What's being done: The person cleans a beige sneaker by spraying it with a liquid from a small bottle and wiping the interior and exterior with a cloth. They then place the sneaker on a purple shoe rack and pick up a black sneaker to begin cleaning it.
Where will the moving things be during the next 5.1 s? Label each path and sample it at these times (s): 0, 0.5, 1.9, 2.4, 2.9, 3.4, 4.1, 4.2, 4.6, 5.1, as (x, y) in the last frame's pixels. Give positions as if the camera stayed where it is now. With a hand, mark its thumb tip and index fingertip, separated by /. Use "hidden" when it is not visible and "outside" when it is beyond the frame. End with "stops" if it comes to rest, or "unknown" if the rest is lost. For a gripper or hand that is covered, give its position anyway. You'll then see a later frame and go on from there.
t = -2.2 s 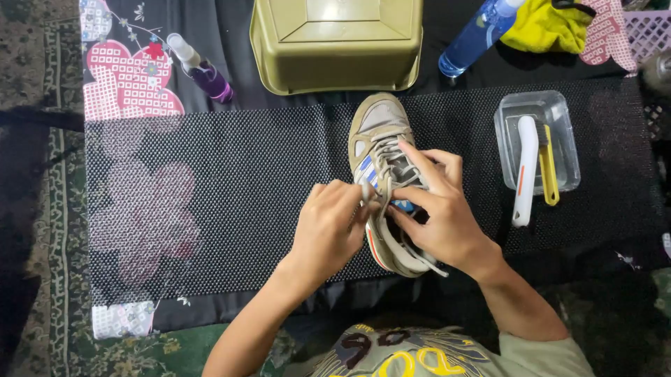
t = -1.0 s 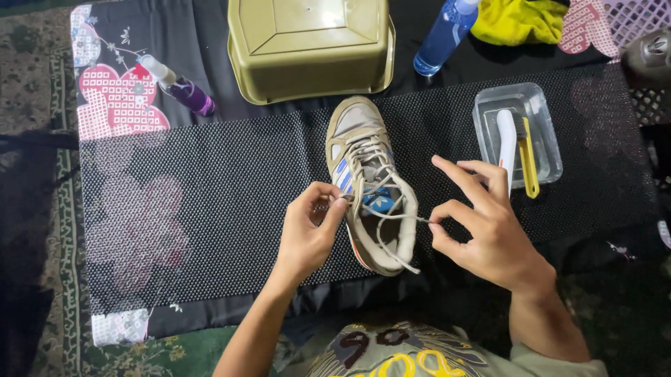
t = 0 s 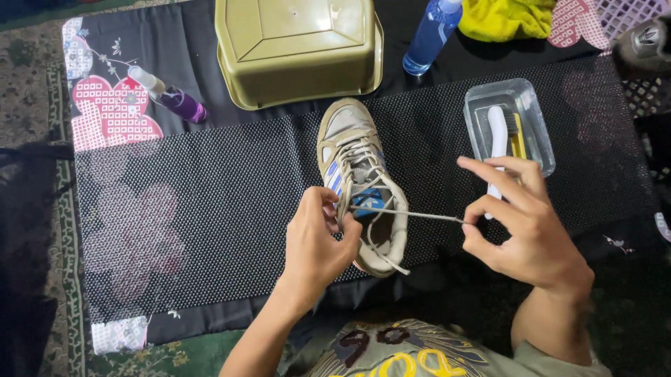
left hand: (348, 217)/(336, 205) (361, 224)/(366, 209) (373, 231)/(349, 225) (373, 223)/(357, 215) (359, 208)/(353, 196) (359, 206)/(352, 194) (358, 199)/(351, 191) (358, 200)/(352, 192) (356, 201)/(357, 196) (352, 194)/(354, 192)
right hand: (465, 221)/(475, 225) (389, 279)/(392, 255) (374, 192)/(374, 187) (375, 196)/(374, 191) (401, 227)/(416, 223) (381, 251)/(374, 248) (363, 282)/(391, 257) (358, 284)/(391, 256) (387, 221)/(390, 221) (409, 238)/(405, 234)

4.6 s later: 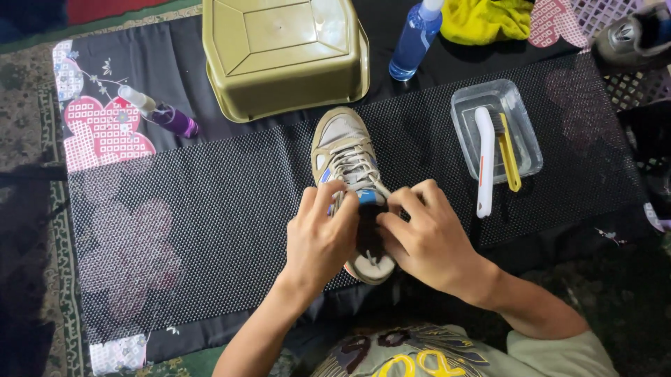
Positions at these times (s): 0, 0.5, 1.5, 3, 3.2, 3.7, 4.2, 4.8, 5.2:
beige sneaker with blue stripes: (355, 191) (356, 191) (351, 190) (354, 190) (355, 190) (360, 192) (372, 192) (363, 193) (368, 192)
left hand: (349, 206)/(350, 201) (345, 200)/(346, 198) (353, 212)/(322, 186) (336, 214)/(327, 210) (337, 211)/(328, 205) (340, 216)/(334, 205) (421, 279)/(411, 269) (435, 277)/(379, 241) (403, 280)/(380, 254)
right hand: (381, 225)/(384, 224) (403, 240)/(399, 236) (369, 189)/(363, 191) (380, 186)/(379, 183) (377, 190)/(382, 179) (388, 204)/(380, 171) (406, 199)/(396, 167) (398, 198)/(388, 165) (388, 199)/(396, 172)

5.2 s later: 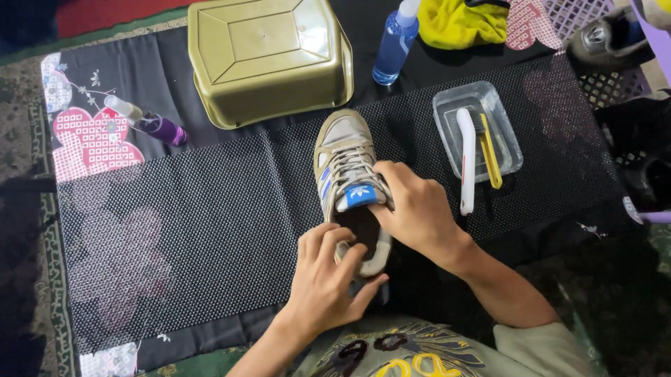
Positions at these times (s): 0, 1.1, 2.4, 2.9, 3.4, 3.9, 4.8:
beige sneaker with blue stripes: (353, 193) (336, 187) (324, 213) stops
small purple spray bottle: (150, 123) (150, 123) (142, 122) (164, 136) (181, 125) (231, 132) (353, 173)
small clear bottle cap: (112, 102) (112, 102) (118, 107) (104, 116) (126, 101) (83, 99) (179, 123)
left hand: (384, 275)/(362, 251) (346, 203)/(334, 219) (111, 147)/(85, 131) (107, 112)/(135, 107) (106, 93)/(147, 94) (64, 91)/(87, 100) (238, 138)/(238, 132)
right hand: (370, 197)/(376, 171) (335, 203)/(347, 212) (145, 139)/(135, 118) (156, 158)/(146, 125) (167, 145)/(149, 94) (213, 151)/(223, 137) (340, 175)/(332, 104)

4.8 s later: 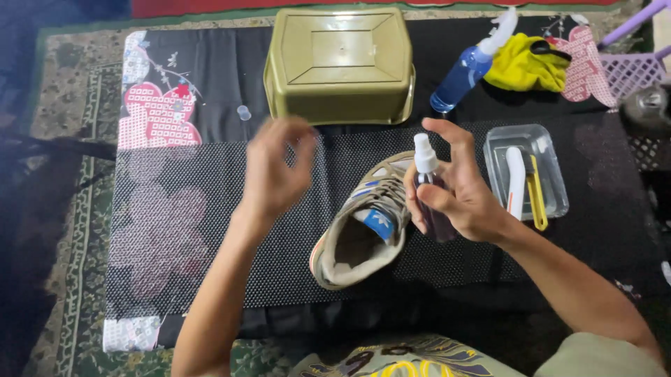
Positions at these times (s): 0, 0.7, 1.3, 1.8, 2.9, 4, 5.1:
small purple spray bottle: (432, 190) (457, 222) (464, 224) (480, 203) (444, 274) (425, 259) (440, 260)
left hand: (311, 138)/(314, 133) (406, 254)/(399, 230) (382, 244)/(391, 218) (367, 235)/(379, 219) (382, 208)/(378, 213) (374, 208)/(378, 213) (392, 203)/(393, 206)
right hand: (418, 190)/(423, 122) (423, 228)/(426, 193) (441, 232)/(435, 201) (458, 210)/(456, 179) (430, 273)/(398, 251) (416, 255)/(380, 250) (429, 263)/(387, 242)

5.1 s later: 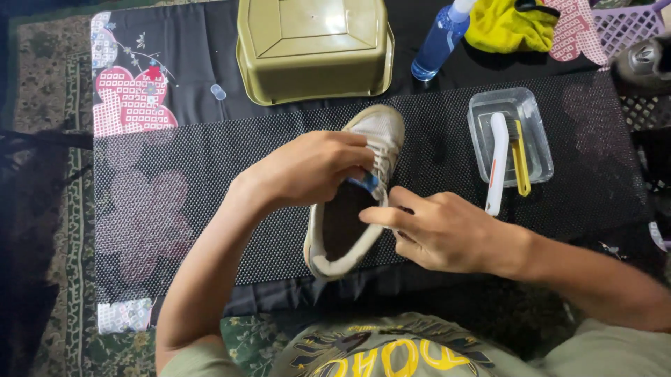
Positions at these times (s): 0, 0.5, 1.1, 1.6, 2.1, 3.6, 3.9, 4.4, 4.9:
beige sneaker with blue stripes: (354, 191) (352, 183) (349, 181) (350, 175) (353, 167) (363, 172) (361, 167) (367, 182) (365, 186)
small purple spray bottle: (398, 222) (419, 234) (448, 184) (445, 180) (426, 231) (464, 227) (469, 240) (470, 223) (469, 223)
left hand: (361, 172)/(362, 174) (337, 139)/(347, 146) (322, 134)/(338, 146) (324, 131)/(338, 140) (338, 122)/(340, 125) (349, 128)/(343, 128) (344, 124)/(341, 118) (357, 167)/(363, 165) (361, 179)/(359, 175)
right hand: (401, 229)/(355, 211) (405, 235)/(392, 211) (426, 188)/(438, 153) (427, 186)/(434, 149) (405, 236)/(410, 204) (438, 224)/(456, 190) (443, 237)/(463, 208) (449, 221)/(466, 189) (449, 221)/(467, 191)

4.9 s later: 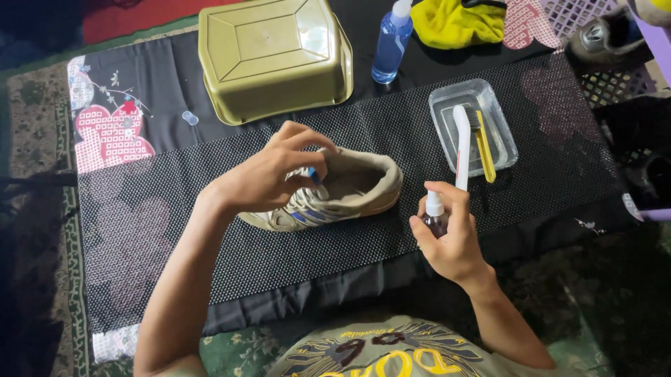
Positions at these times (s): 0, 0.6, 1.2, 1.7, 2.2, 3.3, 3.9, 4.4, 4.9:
beige sneaker with blue stripes: (323, 193) (329, 176) (331, 190) (323, 193) (324, 193) (324, 187) (322, 177) (315, 171) (319, 171)
small purple spray bottle: (435, 217) (412, 221) (422, 155) (366, 158) (396, 195) (429, 212) (405, 221) (387, 242) (390, 263)
left hand: (321, 186)/(319, 183) (322, 159)/(326, 162) (324, 180)/(326, 182) (312, 192)/(322, 182) (298, 168)/(312, 147) (327, 165)/(333, 164) (317, 146)/(321, 140) (320, 143)/(316, 137) (319, 136)/(317, 133)
right hand: (417, 217)/(429, 186) (394, 219)/(396, 194) (418, 173)/(397, 130) (366, 177)/(342, 136) (392, 209)/(368, 171) (413, 212)/(420, 181) (388, 218)/(395, 190) (371, 244)/(369, 218) (374, 268)/(366, 240)

